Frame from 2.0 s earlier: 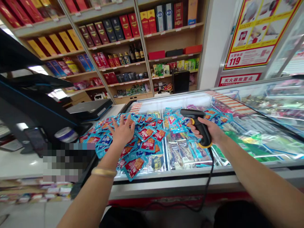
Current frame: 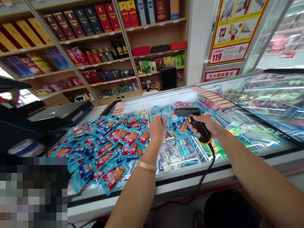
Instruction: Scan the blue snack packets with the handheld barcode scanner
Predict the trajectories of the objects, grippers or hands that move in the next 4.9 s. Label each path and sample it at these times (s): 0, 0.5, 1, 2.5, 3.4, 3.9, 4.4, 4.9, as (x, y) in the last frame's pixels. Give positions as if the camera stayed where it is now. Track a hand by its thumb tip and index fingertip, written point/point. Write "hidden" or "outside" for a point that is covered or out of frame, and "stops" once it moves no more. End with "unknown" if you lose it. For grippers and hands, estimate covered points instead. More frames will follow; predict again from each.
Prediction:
black and yellow barcode scanner: (196, 123) (197, 122) (174, 130) (205, 120) (201, 126) (182, 130) (177, 128) (205, 117)
blue snack packet: (166, 120) (166, 119) (113, 124) hidden hidden hidden hidden hidden
blue snack packet: hidden hidden hidden (167, 118) (164, 114) (128, 116) (108, 131) hidden
left hand: (161, 119)/(162, 121) (160, 118)/(163, 121) (117, 131)/(124, 126) (162, 115)/(167, 116) (158, 115)/(164, 114) (131, 124)/(128, 115) (122, 131)/(116, 121) (187, 130)/(179, 119)
right hand: (192, 117)/(190, 121) (192, 117)/(191, 121) (169, 124)/(168, 129) (202, 115)/(199, 118) (198, 121)/(194, 125) (178, 123)/(176, 128) (173, 121)/(170, 124) (200, 110)/(198, 114)

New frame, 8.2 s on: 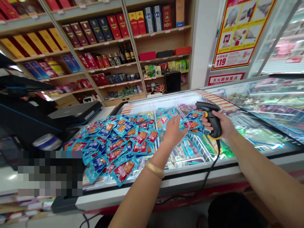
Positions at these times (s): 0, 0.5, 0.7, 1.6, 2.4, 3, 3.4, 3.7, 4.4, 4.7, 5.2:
black and yellow barcode scanner: (213, 118) (211, 117) (209, 120) (204, 122) (176, 126) (213, 118) (214, 118) (213, 118) (208, 123) (203, 126) (204, 124)
blue snack packet: hidden (187, 124) (176, 118) (172, 115) (108, 126) hidden hidden hidden hidden hidden hidden
blue snack packet: hidden hidden hidden hidden hidden hidden (193, 127) (190, 132) (172, 121) (174, 120) (174, 118)
left hand: (187, 128)/(181, 116) (192, 125)/(188, 118) (173, 113)/(180, 116) (171, 112)/(172, 111) (116, 124)/(114, 118) (188, 126)/(180, 115) (204, 133)/(198, 121) (190, 139)/(191, 129) (171, 121)/(173, 122) (173, 123)/(173, 122) (173, 122)/(172, 116)
right hand: (209, 112)/(206, 115) (208, 112)/(204, 114) (206, 114)/(201, 116) (200, 116)/(197, 119) (172, 119)/(171, 124) (209, 112)/(207, 115) (211, 112)/(208, 115) (210, 113)/(206, 116) (205, 118)/(201, 121) (200, 121)/(196, 124) (200, 118)/(198, 122)

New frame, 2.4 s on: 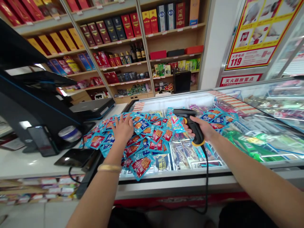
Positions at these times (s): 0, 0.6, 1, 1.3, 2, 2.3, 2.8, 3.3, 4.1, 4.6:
black and yellow barcode scanner: (192, 125) (232, 120) (234, 119) (232, 120) (227, 125) (222, 127) (222, 125) (192, 124) (221, 118) (222, 119)
blue snack packet: hidden hidden (207, 127) (205, 132) (187, 121) (189, 120) (189, 117) (128, 115) (131, 118) (131, 118)
blue snack packet: hidden hidden hidden hidden (200, 135) (200, 135) (200, 135) (200, 135) (200, 135) (193, 125)
left hand: (130, 120)/(129, 115) (203, 127)/(195, 115) (219, 134)/(213, 122) (204, 139)/(205, 130) (184, 120)/(186, 121) (187, 122)/(187, 122) (187, 121)/(186, 116) (135, 117)/(136, 113) (198, 135)/(190, 117) (196, 127)/(191, 122)
right hand: (188, 118)/(187, 123) (228, 113)/(225, 116) (230, 113)/(227, 116) (229, 114)/(224, 117) (224, 119)/(219, 121) (218, 122)/(214, 125) (219, 119)/(215, 122) (188, 117)/(186, 121) (218, 112)/(213, 115) (220, 113)/(214, 116)

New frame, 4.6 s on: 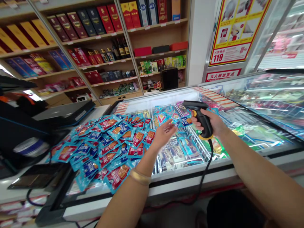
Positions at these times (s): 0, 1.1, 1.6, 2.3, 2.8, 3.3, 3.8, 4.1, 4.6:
black and yellow barcode scanner: (202, 117) (193, 128) (180, 125) (185, 120) (206, 116) (202, 118) (198, 122) (198, 122) (183, 124)
blue snack packet: (174, 125) (159, 119) (112, 110) hidden hidden hidden hidden hidden hidden
blue snack packet: hidden hidden hidden hidden (188, 121) (167, 120) (168, 120) (167, 119) (104, 114)
left hand: (178, 127)/(174, 122) (153, 116)/(160, 115) (115, 115)/(114, 109) (131, 120)/(128, 111) (191, 126)/(187, 117) (162, 117)/(168, 118) (165, 117)/(168, 119) (165, 117)/(168, 117) (103, 116)/(103, 111)
right hand: (199, 111)/(195, 114) (190, 123)/(185, 126) (176, 118)/(173, 123) (182, 114)/(180, 117) (201, 109)/(198, 113) (199, 112)/(195, 116) (194, 117)/(192, 121) (194, 116)/(192, 120) (179, 118)/(177, 122)

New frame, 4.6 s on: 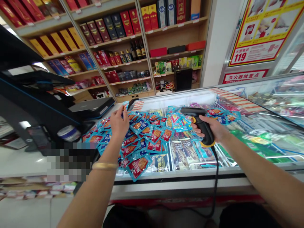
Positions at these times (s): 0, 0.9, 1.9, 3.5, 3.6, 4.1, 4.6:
black and yellow barcode scanner: (201, 124) (245, 120) (243, 122) (214, 121) (206, 121) (183, 126) (218, 116)
blue snack packet: hidden hidden (209, 129) hidden (162, 106) (122, 118) hidden
left hand: (125, 111)/(124, 106) (211, 118)/(206, 106) (217, 134)/(213, 124) unknown
right hand: (198, 117)/(195, 121) (240, 113)/(235, 117) (242, 114)/(237, 118) (211, 114)/(206, 119) (203, 113)/(198, 118) (178, 119)/(176, 124) (214, 109)/(210, 113)

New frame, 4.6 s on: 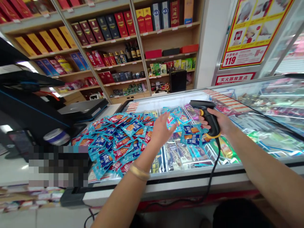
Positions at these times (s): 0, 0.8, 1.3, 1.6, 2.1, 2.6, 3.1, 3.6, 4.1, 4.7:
black and yellow barcode scanner: (209, 117) (213, 118) (207, 123) (208, 121) (185, 126) (184, 127) (212, 118) (215, 121) (209, 128) (208, 127)
blue snack packet: (191, 129) (175, 118) (174, 117) (175, 117) (130, 119) (125, 126) hidden hidden hidden hidden
blue snack packet: (191, 139) (191, 139) (191, 139) (191, 139) (191, 139) (191, 139) (191, 139) (179, 124) (172, 120) (169, 121)
left hand: (177, 125)/(172, 114) (177, 116)/(179, 117) (170, 116)/(175, 118) (171, 114)/(175, 116) (132, 122)/(131, 116) (133, 130)/(131, 122) (181, 136)/(179, 122) (178, 119)/(182, 122) (164, 114)/(173, 116) (163, 113)/(170, 115)
right hand: (205, 110)/(201, 114) (209, 112)/(206, 116) (204, 117)/(201, 121) (205, 115)/(201, 119) (182, 120)/(178, 125) (181, 121)/(178, 126) (209, 112)/(204, 115) (212, 114)/(207, 117) (207, 122)/(202, 126) (205, 121)/(201, 125)

